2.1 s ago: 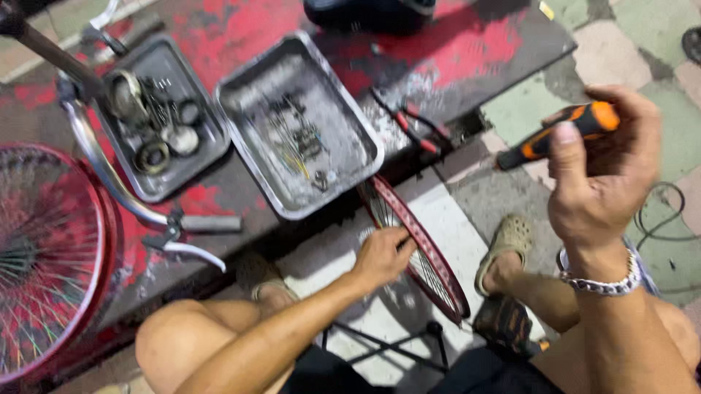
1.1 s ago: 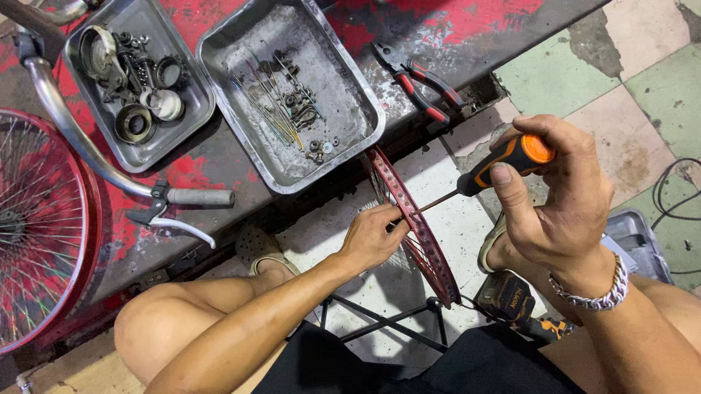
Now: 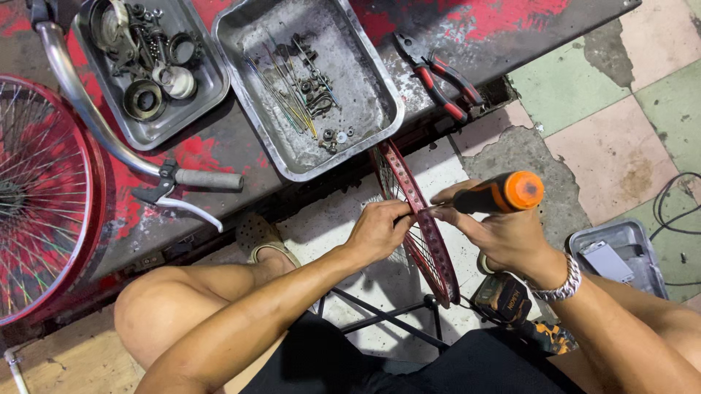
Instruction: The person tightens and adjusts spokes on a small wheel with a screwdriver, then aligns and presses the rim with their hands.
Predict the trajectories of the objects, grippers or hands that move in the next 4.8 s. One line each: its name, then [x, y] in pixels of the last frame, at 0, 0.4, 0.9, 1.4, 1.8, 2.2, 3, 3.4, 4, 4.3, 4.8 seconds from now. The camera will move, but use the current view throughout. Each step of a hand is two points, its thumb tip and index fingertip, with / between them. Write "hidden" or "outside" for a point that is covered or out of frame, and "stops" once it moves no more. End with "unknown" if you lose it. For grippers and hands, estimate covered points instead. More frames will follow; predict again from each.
orange and black screwdriver: [473, 200] [479, 185] [470, 190] [469, 195] [468, 195] [465, 197] [461, 197] [474, 193] stops

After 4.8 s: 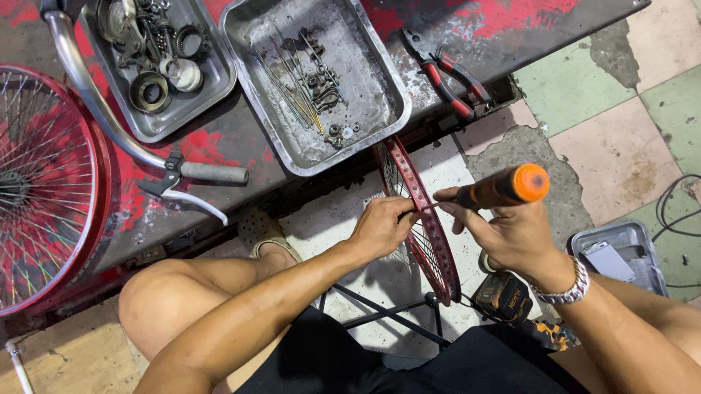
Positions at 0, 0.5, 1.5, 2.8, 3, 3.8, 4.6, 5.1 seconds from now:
orange and black screwdriver: [480, 195] [471, 194] [475, 189] [449, 204] [444, 218] [479, 235] [500, 248] [504, 250]
left hand: [416, 215]/[423, 212] [415, 217]/[423, 210] [413, 216]/[421, 208] [419, 218]/[422, 210] [426, 229]/[429, 218] [430, 230]/[431, 223] [436, 238]/[436, 233] [438, 235]/[435, 235]
right hand: [449, 210]/[441, 195] [441, 209]/[441, 196] [438, 205]/[440, 196] [443, 227]/[466, 159] [450, 244]/[434, 197] [525, 275]/[471, 242] [506, 257]/[553, 261] [512, 262]/[550, 265]

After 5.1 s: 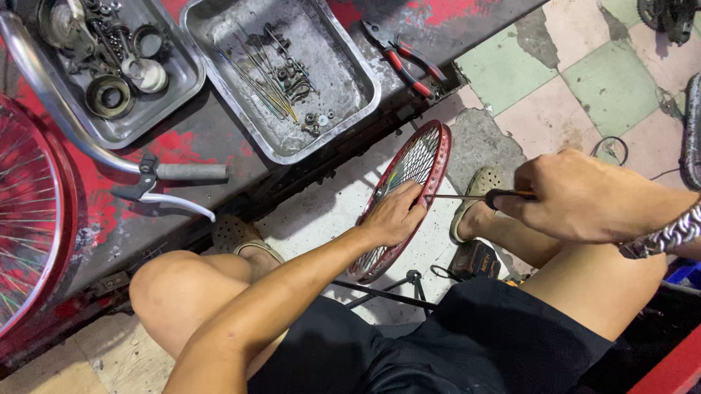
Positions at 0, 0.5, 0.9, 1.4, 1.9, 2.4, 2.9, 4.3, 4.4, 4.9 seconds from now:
orange and black screwdriver: [495, 198] [492, 207] [505, 224] [518, 275] [517, 289] [518, 284] [519, 284] [401, 24] [404, 23] [415, 18]
small red spoked wheel: [401, 202] [398, 203] [403, 209] [408, 218] [408, 224] [412, 222] [411, 223] [387, 202] [387, 199] [404, 198]
left hand: [423, 203]/[419, 204] [417, 202]/[410, 204] [442, 226]/[427, 221] [446, 262]/[443, 244] [444, 268]/[440, 251] [445, 262]/[441, 245] [441, 261]/[439, 246] [408, 200]/[389, 198] [406, 194]/[391, 195] [398, 207]/[400, 189]
right hand: [506, 205]/[532, 204] [506, 221]/[532, 216] [546, 238]/[514, 199] [536, 295]/[544, 287] [537, 322]/[533, 283] [534, 311]/[533, 279] [531, 308]/[542, 291] [413, 42]/[424, 9] [416, 55]/[429, 25] [407, 196]/[416, 156]

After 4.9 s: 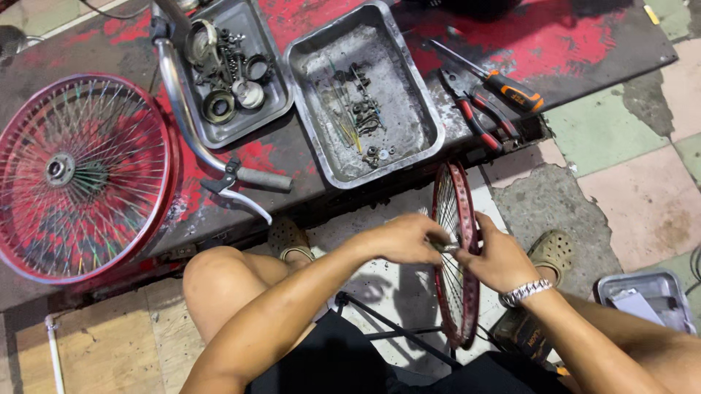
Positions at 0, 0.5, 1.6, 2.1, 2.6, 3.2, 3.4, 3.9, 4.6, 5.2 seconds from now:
small red spoked wheel: [453, 254] [432, 252] [438, 234] [455, 252] [458, 248] [447, 234] [441, 245] [447, 231] [452, 226] [453, 227]
thin metal spoke: hidden hidden [370, 166] [427, 264] [430, 249] [427, 257] [428, 241] [414, 195] [399, 240] [407, 241]
left hand: [443, 262]/[451, 245] [355, 154]/[357, 140] [377, 179]/[375, 172] [432, 265]/[437, 265] [430, 264]/[441, 259] [444, 276]/[439, 269] [445, 267]/[441, 258] [414, 227]/[406, 222] [382, 247]/[378, 248] [386, 254]/[384, 254]
right hand: [458, 253]/[476, 212] [449, 252]/[455, 220] [470, 242]/[465, 219] [472, 228]/[466, 227] [480, 219]/[476, 215] [476, 250]/[462, 241] [471, 253]/[457, 236] [481, 237]/[473, 207] [495, 227]/[488, 200] [499, 228]/[489, 201]

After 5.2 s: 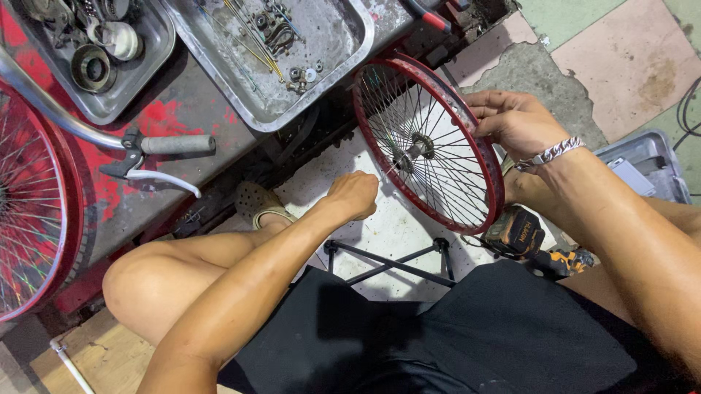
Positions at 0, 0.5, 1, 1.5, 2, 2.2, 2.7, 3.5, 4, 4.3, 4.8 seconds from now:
small red spoked wheel: [425, 147] [428, 145] [427, 142] [424, 144] [416, 152] [417, 151] [419, 146] [417, 158] [419, 165] [424, 167] [424, 167]
thin metal spoke: [383, 177] [396, 177] [391, 166] [397, 166] [390, 166] [389, 169] [382, 173] [390, 170] hidden hidden hidden
left hand: [363, 198]/[363, 199] [393, 192]/[400, 187] [389, 176]/[384, 175] [391, 177]/[389, 174] [381, 169]/[382, 155] [384, 182]/[375, 164] [364, 187]/[369, 188] [380, 180]/[388, 175] [390, 161]/[392, 132] [400, 138]/[433, 112] [413, 144]/[441, 120]
right hand: [476, 132]/[459, 103] [475, 138]/[460, 101] [475, 137]/[461, 100] [469, 140]/[454, 103] [454, 156]/[432, 125] [457, 152]/[435, 120] [460, 143]/[443, 113] [449, 127]/[440, 144] [438, 134]/[436, 142] [452, 124]/[450, 134] [455, 117]/[459, 130]

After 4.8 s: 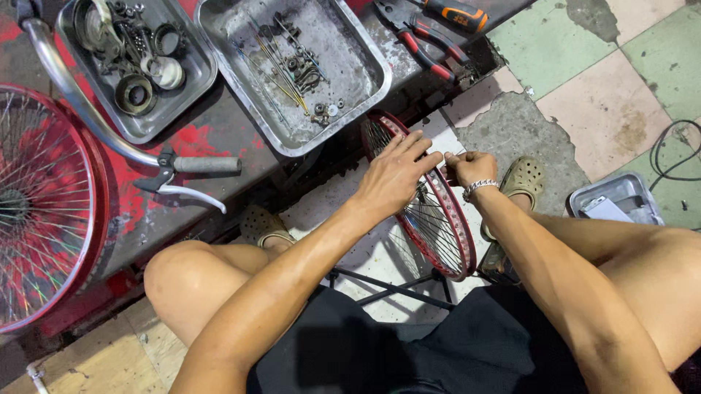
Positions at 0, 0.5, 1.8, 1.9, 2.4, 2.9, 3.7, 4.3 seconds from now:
left hand: [414, 175]/[439, 156] [418, 176]/[424, 130] [412, 179]/[409, 165] [412, 180]/[407, 167] [412, 182]/[401, 165] [416, 183]/[411, 166] [419, 214]/[416, 205] [415, 189]/[418, 183]
right hand: [446, 153]/[449, 164] [434, 164]/[432, 162] [421, 197]/[424, 185] [417, 194]/[424, 187] [418, 187]/[426, 185] [418, 186]/[425, 185] [433, 172]/[441, 169] [437, 181]/[442, 168]

